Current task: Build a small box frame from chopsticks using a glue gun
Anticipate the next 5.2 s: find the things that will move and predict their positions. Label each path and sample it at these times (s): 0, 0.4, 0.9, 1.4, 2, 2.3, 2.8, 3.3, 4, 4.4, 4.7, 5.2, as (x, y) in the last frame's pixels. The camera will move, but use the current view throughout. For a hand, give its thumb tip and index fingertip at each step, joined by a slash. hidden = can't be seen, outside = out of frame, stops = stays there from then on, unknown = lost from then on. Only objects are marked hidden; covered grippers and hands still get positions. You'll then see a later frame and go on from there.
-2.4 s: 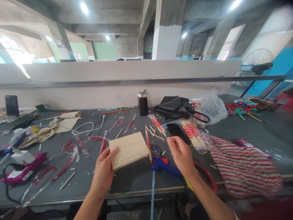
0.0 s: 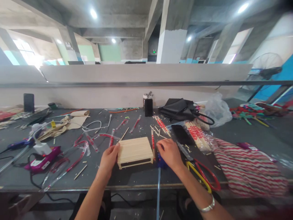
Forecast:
long wooden chopstick: (123, 137) (122, 139) (113, 122) (138, 157) (137, 157) (142, 162) (158, 135) (159, 139) (159, 145) stops
short chopstick piece: (81, 172) (81, 172) (81, 172) (81, 172) (81, 172) (81, 172) (88, 156) (96, 140) (122, 134) (146, 146) (156, 147) (166, 154)
short chopstick piece: (163, 137) (163, 137) (163, 137) (163, 137) (163, 137) (163, 137) hidden hidden hidden (149, 146) (158, 148) (169, 155)
left hand: (121, 144)/(123, 148) (116, 148)/(117, 149) (112, 143)/(114, 143) (125, 157)/(126, 159) (121, 156)/(122, 159) (121, 155)/(121, 160) (85, 166)/(82, 169) (97, 145)/(95, 146) (125, 135)/(124, 135) (150, 149)/(150, 150) (160, 150)/(159, 151) (170, 156)/(169, 158)
right hand: (159, 144)/(158, 147) (160, 144)/(158, 146) (163, 142)/(161, 140) (157, 157)/(155, 152) (154, 156)/(151, 156) (152, 165)/(149, 163) (165, 144)/(165, 145) (165, 144)/(165, 147) (162, 134)/(161, 136) (153, 151)/(153, 153) (159, 154)/(161, 156) (170, 167)/(169, 154)

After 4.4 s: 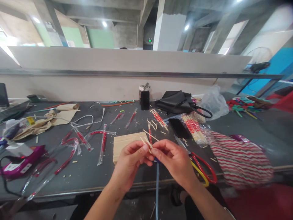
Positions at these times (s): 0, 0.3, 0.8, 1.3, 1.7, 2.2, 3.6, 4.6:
short chopstick piece: (144, 144) (156, 145) (167, 152) (214, 205) outside (187, 199) (189, 207) (174, 175)
short chopstick piece: (148, 144) (158, 146) (170, 153) (220, 208) outside (191, 202) (191, 213) (177, 177)
red and yellow scissors: (191, 157) (191, 157) (191, 157) (191, 157) (191, 157) (191, 159) (204, 186) (198, 176)
left hand: (150, 147)/(150, 149) (160, 148)/(160, 149) (172, 154)/(170, 156) outside outside (197, 210)/(192, 209) (199, 219)/(191, 217) (181, 179)/(184, 181)
right hand: (153, 150)/(152, 151) (159, 152)/(161, 154) (171, 165)/(169, 151) (223, 194)/(223, 202) outside (205, 179)/(201, 170) (188, 196)/(194, 176) (186, 177)/(185, 164)

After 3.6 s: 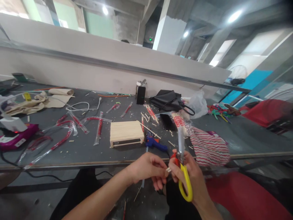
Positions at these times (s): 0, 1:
short chopstick piece: (168, 170) (160, 151)
short chopstick piece: (169, 171) (162, 152)
red and yellow scissors: (180, 160) (177, 154)
left hand: (174, 174)/(169, 177) (165, 151)/(167, 153)
right hand: (168, 164)/(174, 153) (168, 152)/(169, 145)

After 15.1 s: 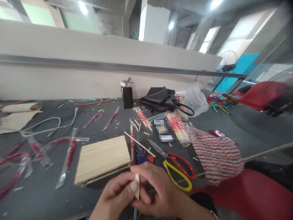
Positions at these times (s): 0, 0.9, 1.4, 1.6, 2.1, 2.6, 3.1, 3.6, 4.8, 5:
short chopstick piece: (136, 186) (102, 188) (65, 145) (73, 144) (79, 143) (80, 143) (80, 141) stops
short chopstick piece: (138, 186) (109, 184) (123, 131) stops
right hand: (134, 200)/(132, 172) (112, 172)/(113, 174) (125, 129)/(126, 130) (124, 131)/(125, 131) (123, 131)/(124, 132) (122, 132)/(124, 132) (122, 133)/(123, 131) (123, 133)/(123, 129) (123, 133)/(122, 133) (123, 133)/(122, 133)

